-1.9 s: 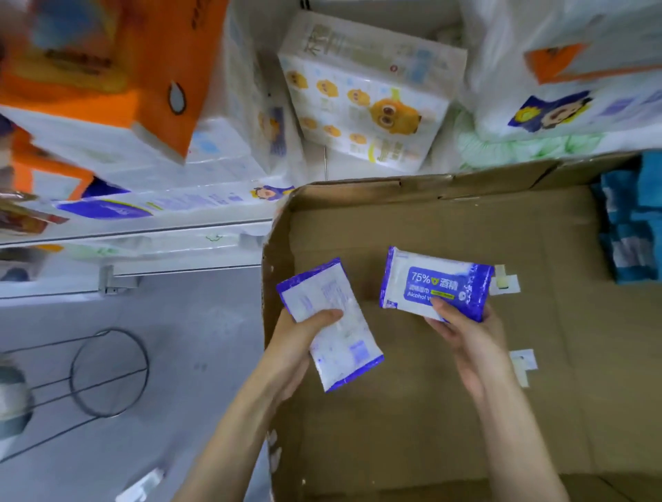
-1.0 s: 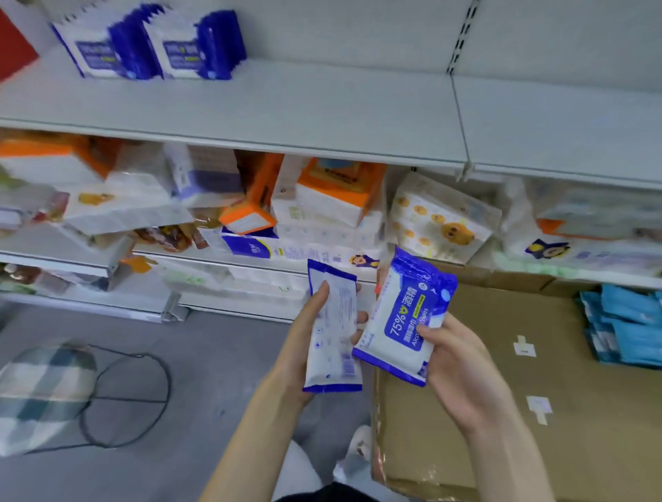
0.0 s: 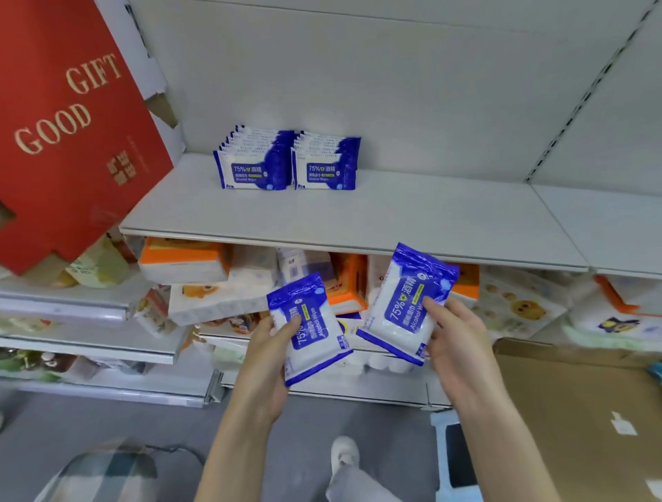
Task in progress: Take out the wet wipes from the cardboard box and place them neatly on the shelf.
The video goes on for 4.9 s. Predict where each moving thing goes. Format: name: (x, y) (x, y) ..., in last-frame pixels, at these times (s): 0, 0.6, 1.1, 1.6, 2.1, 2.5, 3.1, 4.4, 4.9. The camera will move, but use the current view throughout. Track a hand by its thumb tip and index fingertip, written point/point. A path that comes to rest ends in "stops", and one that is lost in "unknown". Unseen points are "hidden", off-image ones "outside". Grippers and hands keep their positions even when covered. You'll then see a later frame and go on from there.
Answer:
blue and white alcohol wipes pack: (308, 329) (258, 212) (278, 195) (302, 188) (322, 177) (326, 176) (323, 175) (325, 183) (325, 183)
blue and white alcohol wipes pack: (409, 303) (349, 184) (331, 183) (327, 174) (328, 163) (329, 160) (328, 160) hidden hidden
left hand: (303, 314)/(299, 311) (251, 213)/(242, 211) (267, 196)/(262, 185) (290, 191)/(282, 172) (309, 181)/(301, 151) (308, 190)/(313, 150) (304, 193)/(312, 150) (413, 425)/(393, 369) outside/(601, 496)
right hand: (423, 298)/(416, 290) (348, 196)/(360, 188) (336, 196)/(348, 178) (344, 190)/(344, 182) (338, 189)/(350, 173) (327, 184)/(362, 156) (322, 178)/(355, 142) (458, 417)/(479, 375) outside

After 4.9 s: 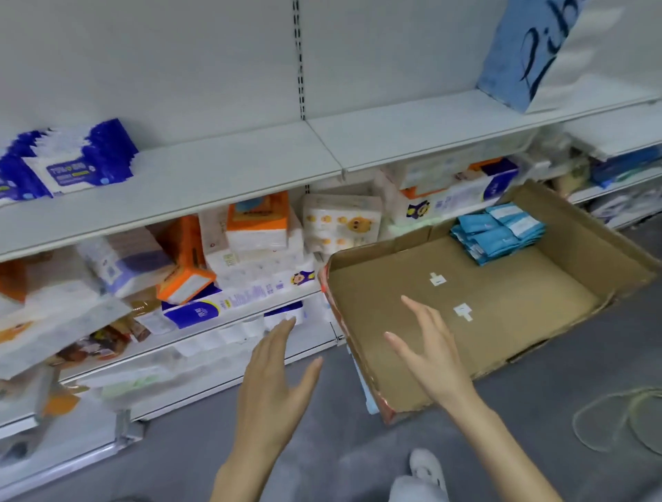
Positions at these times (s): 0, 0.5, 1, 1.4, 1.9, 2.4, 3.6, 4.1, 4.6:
teal wet wipes pack: (522, 224) (522, 224) (522, 224) (522, 224) (522, 223) (524, 221) (629, 198) (434, 257) (255, 256)
teal wet wipes pack: (505, 211) (505, 211) (505, 211) (505, 211) (506, 208) (506, 209) (568, 217) (385, 285) (176, 287)
left hand: (321, 359)/(296, 315) (555, 315)/(525, 290) (535, 266)/(516, 256) (515, 226)/(497, 223) (502, 204)/(485, 203) (506, 209)/(494, 205) (549, 223)/(541, 220) (377, 295)/(354, 292) (169, 293)/(161, 278)
right hand: (388, 332)/(402, 294) (636, 290)/(640, 267) (601, 253)/(599, 238) (558, 224)/(556, 218) (526, 224)/(526, 233) (517, 224)/(527, 226) (635, 210)/(620, 191) (447, 268)/(429, 252) (264, 261)/(267, 239)

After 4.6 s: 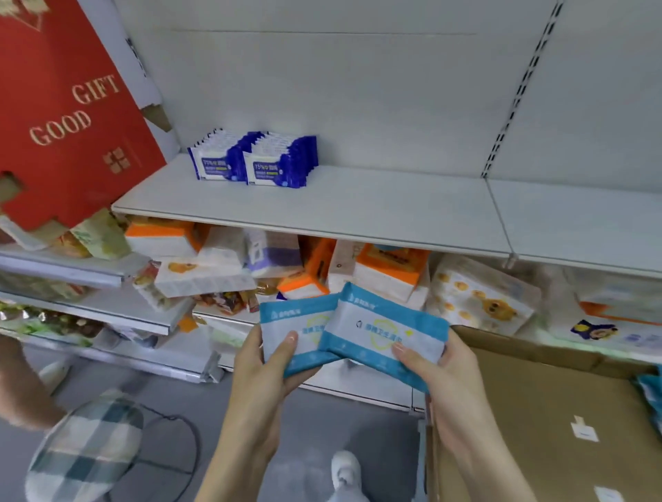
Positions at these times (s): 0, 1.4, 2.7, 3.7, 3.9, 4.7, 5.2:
teal wet wipes pack: (385, 335) (351, 155) (361, 146) hidden hidden hidden hidden
teal wet wipes pack: (302, 332) (308, 189) (355, 156) stops
left hand: (294, 333)/(293, 314) (295, 190)/(293, 181) (326, 155)/(336, 143) (440, 367)/(436, 334) (555, 429)/(534, 387) outside outside
right hand: (392, 346)/(405, 320) (358, 155)/(371, 151) (359, 159)/(375, 158) (518, 383)/(552, 348) (661, 463)/outside outside outside

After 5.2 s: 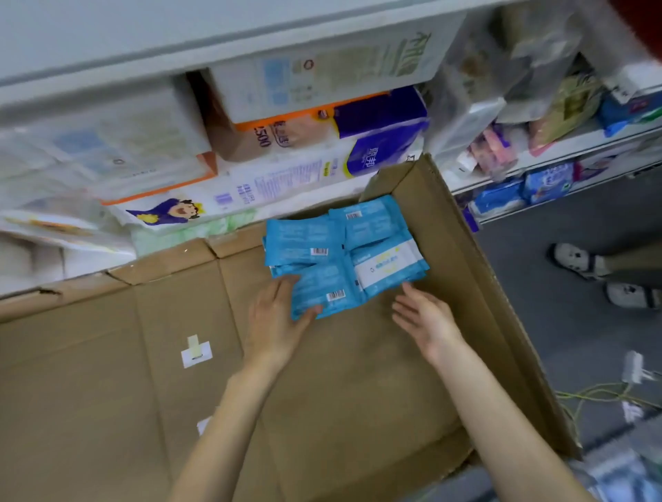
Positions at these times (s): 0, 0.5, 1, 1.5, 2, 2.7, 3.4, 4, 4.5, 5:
teal wet wipes pack: (388, 264) (395, 270) (398, 416) outside hidden hidden hidden outside outside outside
teal wet wipes pack: (325, 290) (322, 287) (284, 476) hidden hidden hidden hidden hidden hidden hidden
left hand: (317, 304)/(298, 278) (326, 296)/(309, 284) (293, 457)/(302, 401) unknown
right hand: (399, 286)/(403, 291) (389, 271)/(398, 280) (397, 427)/(390, 397) outside unknown

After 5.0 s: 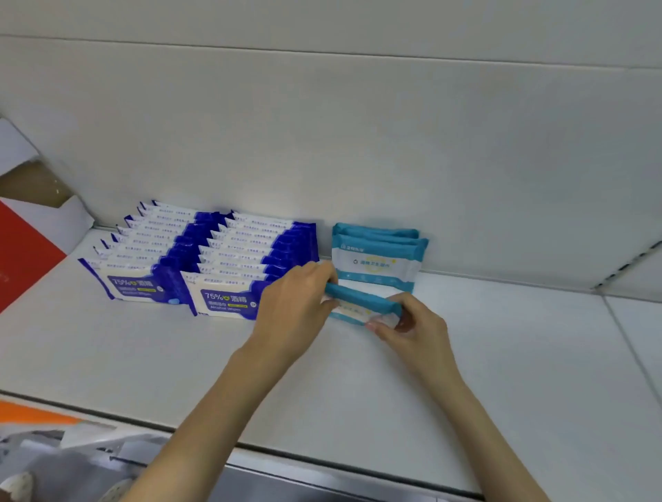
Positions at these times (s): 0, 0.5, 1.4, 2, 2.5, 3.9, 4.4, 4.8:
teal wet wipes pack: (362, 307) (385, 276) (372, 268) stops
left hand: (341, 290)/(334, 275) (353, 284)/(353, 234) unknown
right hand: (366, 323)/(380, 309) (400, 281)/(424, 277) unknown

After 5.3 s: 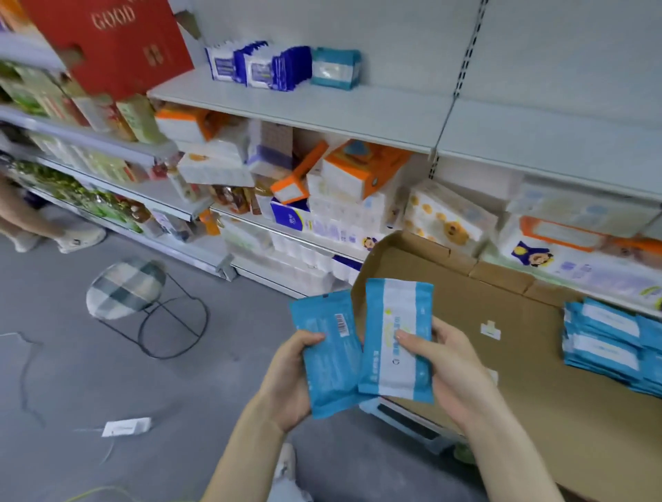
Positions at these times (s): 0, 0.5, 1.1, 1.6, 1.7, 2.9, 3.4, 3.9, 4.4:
teal wet wipes pack: (397, 338) (215, 254) (226, 159) (257, 116) (268, 103) (336, 78) (336, 75) (329, 48) (329, 48)
teal wet wipes pack: (330, 352) (160, 258) (183, 157) (218, 131) (226, 121) (275, 82) (273, 85) (319, 74) (336, 79)
left hand: (340, 343)/(360, 331) (158, 214)/(193, 247) (178, 151)/(179, 147) (216, 125)/(217, 117) (226, 121)/(228, 109) (276, 84)/(273, 72) (272, 90)/(270, 71) (310, 72)/(314, 70) (321, 86)/(329, 59)
right hand: (395, 338)/(391, 319) (220, 255)/(225, 246) (229, 157)/(231, 154) (267, 113)/(272, 110) (277, 106)/(285, 100) (343, 87)/(350, 79) (339, 80)/(358, 75) (318, 82)/(328, 73) (344, 80)/(353, 81)

